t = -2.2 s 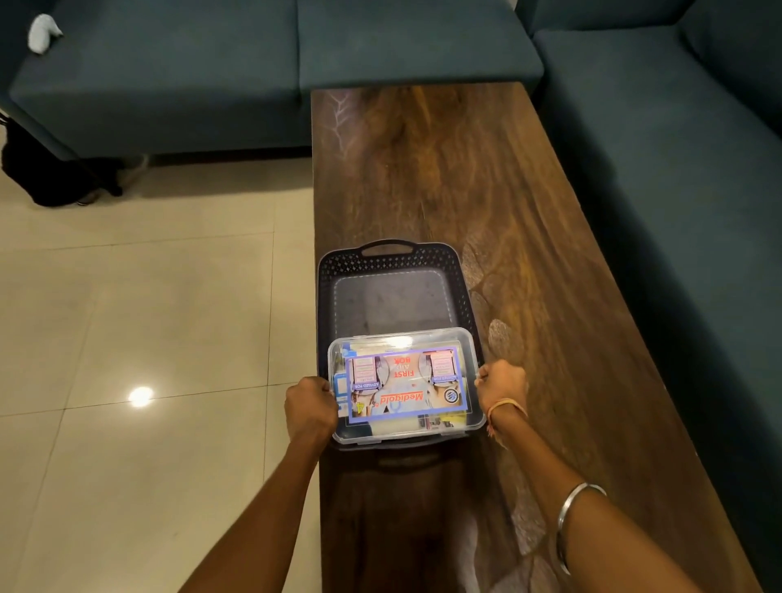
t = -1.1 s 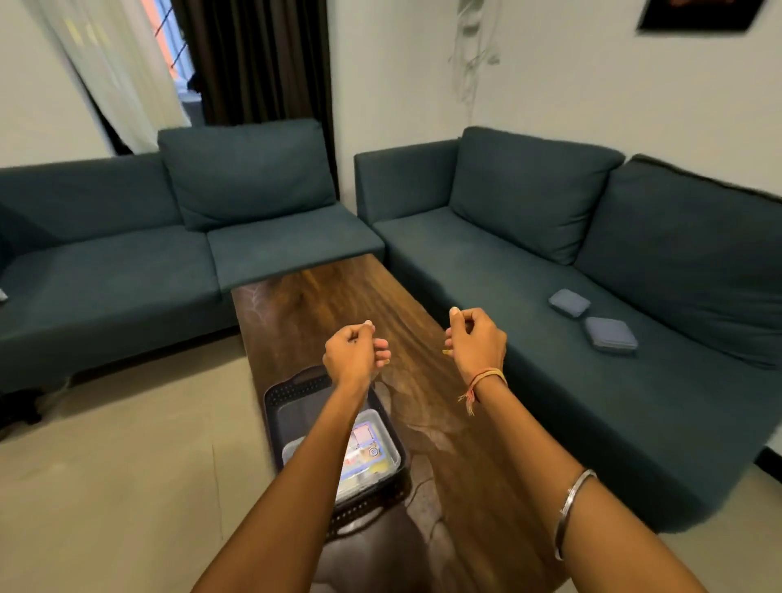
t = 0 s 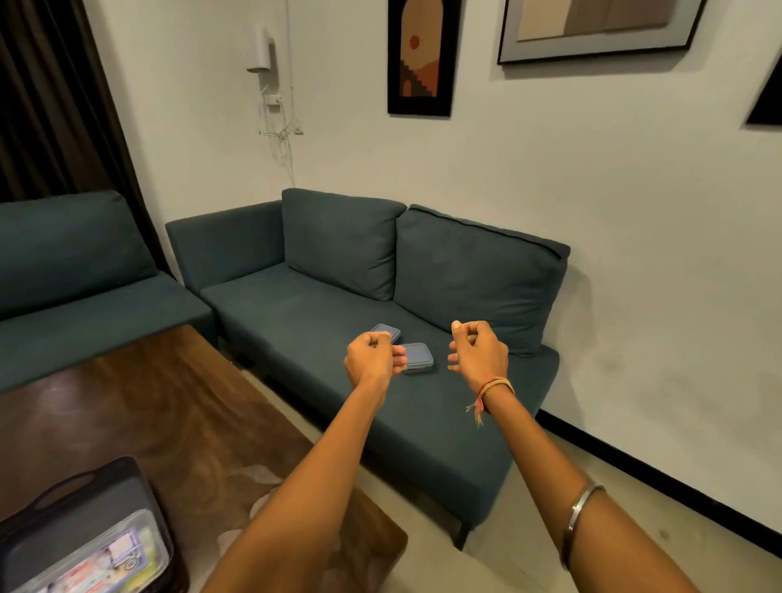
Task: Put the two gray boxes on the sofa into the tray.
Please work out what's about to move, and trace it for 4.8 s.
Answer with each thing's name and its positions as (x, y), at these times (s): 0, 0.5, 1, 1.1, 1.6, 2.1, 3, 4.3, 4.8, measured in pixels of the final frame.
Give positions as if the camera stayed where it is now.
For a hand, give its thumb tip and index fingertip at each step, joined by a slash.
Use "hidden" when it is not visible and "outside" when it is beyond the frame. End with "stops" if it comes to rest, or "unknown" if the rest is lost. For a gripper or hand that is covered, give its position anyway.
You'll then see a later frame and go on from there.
small gray square box: (387, 333) (387, 333) (387, 333) (387, 333) (387, 333) (387, 333) (373, 346) (182, 482) (32, 552)
large gray square box: (415, 357) (415, 357) (415, 357) (415, 357) (415, 357) (414, 355) (421, 338) (276, 404) (147, 467)
left hand: (383, 336)/(393, 340) (397, 291)/(403, 290) (396, 288)/(401, 285) (394, 290)/(400, 287) (377, 322)/(383, 321) (380, 339)/(382, 341) (363, 351)/(357, 352) (152, 527)/(142, 519) outside
right hand: (454, 320)/(454, 335) (469, 274)/(469, 284) (459, 269)/(460, 276) (457, 276)/(457, 281) (435, 324)/(433, 330) (426, 351)/(427, 357) (435, 330)/(436, 336) (291, 381)/(303, 388) (175, 430)/(181, 446)

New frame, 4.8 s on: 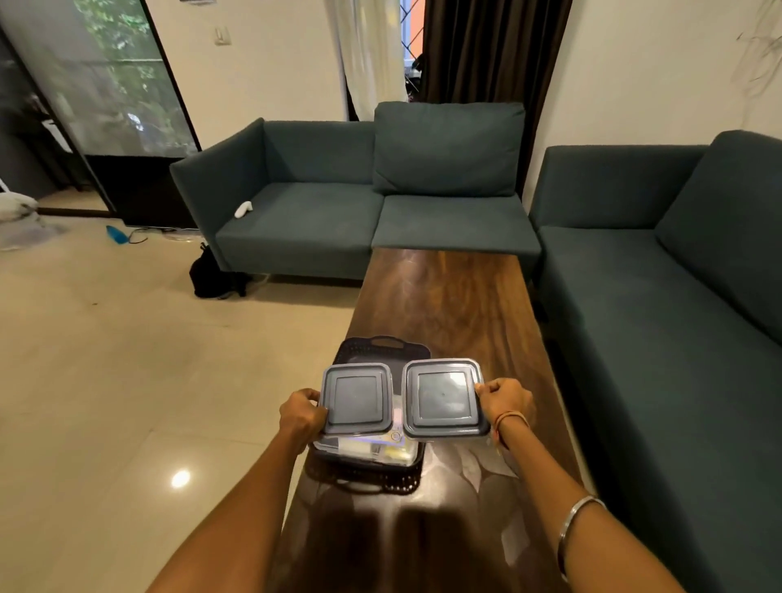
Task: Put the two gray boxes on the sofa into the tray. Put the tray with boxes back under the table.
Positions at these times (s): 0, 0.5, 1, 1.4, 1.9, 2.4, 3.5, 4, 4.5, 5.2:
clear first aid box: (369, 444) (369, 444) (369, 444) (369, 444) (369, 444) (369, 444) (369, 444) (369, 444) (369, 444) (339, 415)
small gray square box: (358, 399) (350, 366) (359, 370) (358, 374) (356, 374) (356, 374) (356, 374) (356, 374) (356, 374) (332, 364)
large gray square box: (444, 397) (406, 363) (403, 374) (402, 375) (399, 375) (399, 375) (399, 375) (399, 375) (399, 375) (374, 358)
left hand: (322, 411)/(326, 402) (324, 367)/(326, 362) (337, 369)/(335, 364) (337, 377)/(338, 374) (328, 355)/(334, 356) (249, 298)/(244, 296) (290, 243)/(282, 239) (332, 279)/(325, 277) (375, 337)/(385, 337) (348, 326)/(359, 326)
right hand: (479, 382)/(476, 401) (428, 355)/(429, 365) (423, 366)/(429, 373) (424, 368)/(431, 369) (419, 358)/(419, 369) (339, 313)/(324, 318) (315, 269)/(314, 265) (315, 331)/(313, 324) (352, 438)/(362, 461) (320, 439)/(322, 452)

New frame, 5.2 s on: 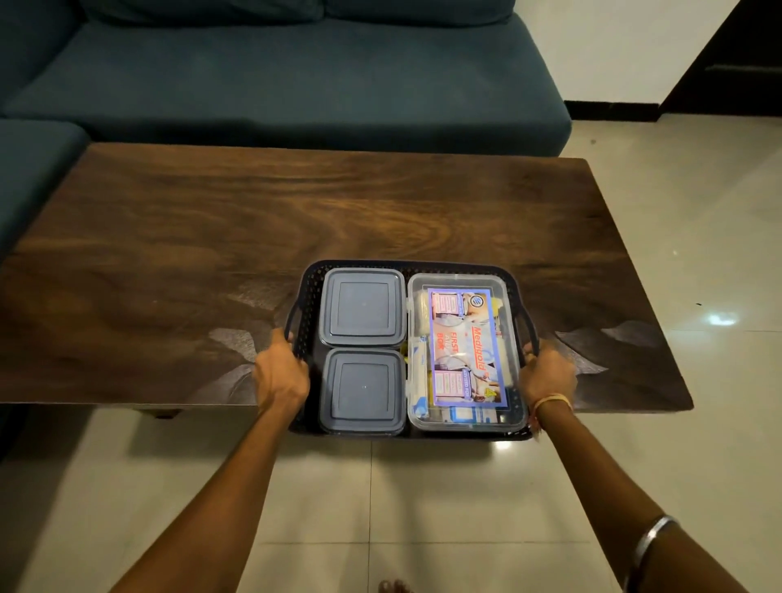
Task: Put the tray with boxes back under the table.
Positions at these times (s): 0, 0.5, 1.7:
black perforated plastic tray: (409, 351) (409, 351) (390, 403)
clear first aid box: (463, 352) (459, 558) (426, 387)
small gray square box: (363, 391) outside (365, 394)
large gray square box: (363, 307) (328, 488) (362, 367)
left hand: (290, 359)/(285, 342) (228, 586)/(225, 554) (323, 373)/(313, 375)
right hand: (524, 354)/(529, 356) outside/(544, 580) (454, 373)/(467, 371)

